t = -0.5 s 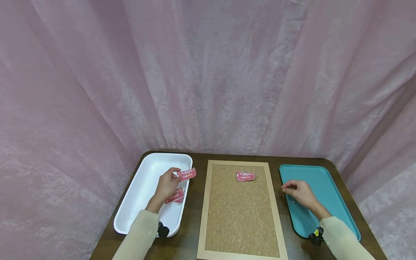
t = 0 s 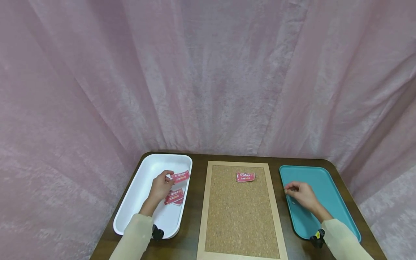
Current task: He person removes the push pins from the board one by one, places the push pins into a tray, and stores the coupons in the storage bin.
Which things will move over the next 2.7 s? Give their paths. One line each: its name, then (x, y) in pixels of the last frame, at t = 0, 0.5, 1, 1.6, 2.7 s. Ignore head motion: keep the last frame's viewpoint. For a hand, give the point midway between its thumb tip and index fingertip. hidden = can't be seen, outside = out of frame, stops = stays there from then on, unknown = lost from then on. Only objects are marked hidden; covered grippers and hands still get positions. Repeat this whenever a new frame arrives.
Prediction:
pink coupon: (179, 177) (176, 179) (174, 187) (175, 191) (169, 191)
small push pin: (285, 191) (290, 193) (292, 197) (292, 197) hidden
left hand: (172, 176) (169, 179) (168, 184) (169, 181) (199, 167)
right hand: (282, 189) (287, 192) (289, 198) (290, 197) (271, 183)

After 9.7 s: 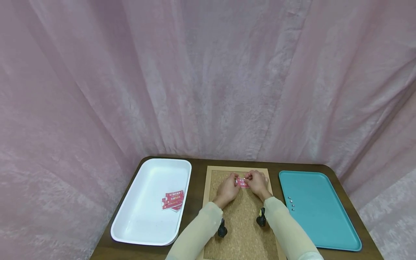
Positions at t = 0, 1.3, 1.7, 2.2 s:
small push pin: (245, 178) (245, 178) (247, 176) (254, 177)
left hand: (237, 179) (236, 178) (234, 176) (228, 175)
right hand: (243, 179) (245, 177) (246, 176) (252, 177)

